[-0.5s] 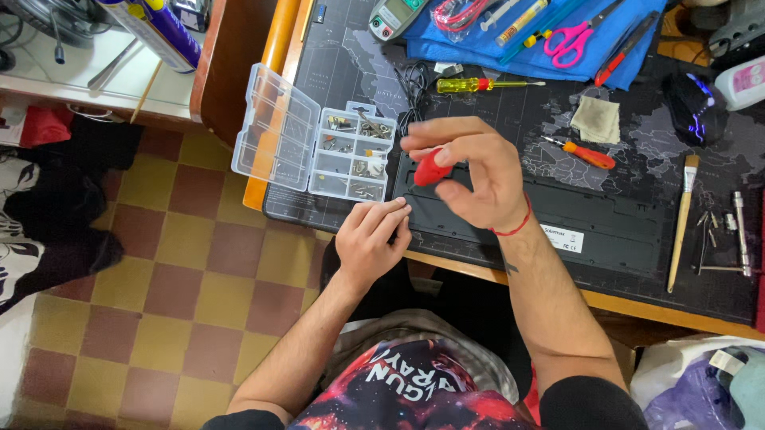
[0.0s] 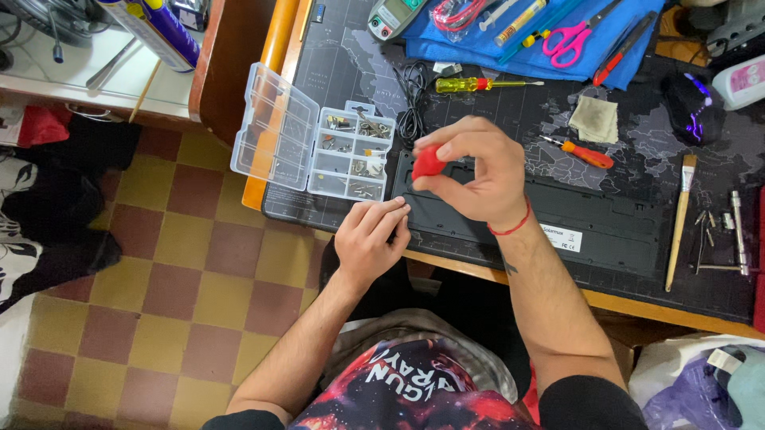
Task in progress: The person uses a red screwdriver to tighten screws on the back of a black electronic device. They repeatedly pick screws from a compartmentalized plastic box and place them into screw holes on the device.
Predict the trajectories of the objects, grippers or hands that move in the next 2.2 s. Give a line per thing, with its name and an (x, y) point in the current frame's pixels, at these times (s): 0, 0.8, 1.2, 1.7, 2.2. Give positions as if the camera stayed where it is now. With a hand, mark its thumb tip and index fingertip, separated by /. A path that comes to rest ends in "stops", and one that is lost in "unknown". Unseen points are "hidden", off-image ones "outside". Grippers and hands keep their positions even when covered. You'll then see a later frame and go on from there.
large red-handled screwdriver: (426, 167) (452, 139) (391, 154) (499, 118) (539, 145)
left hand: (401, 213)/(408, 209) (419, 221)/(416, 204) (381, 224)/(382, 214) (374, 206)/(379, 202) (454, 210)/(463, 196)
right hand: (416, 178)/(443, 156) (453, 180)/(456, 189) (390, 213)/(378, 215) (525, 139)/(565, 139) (560, 162)/(587, 159)

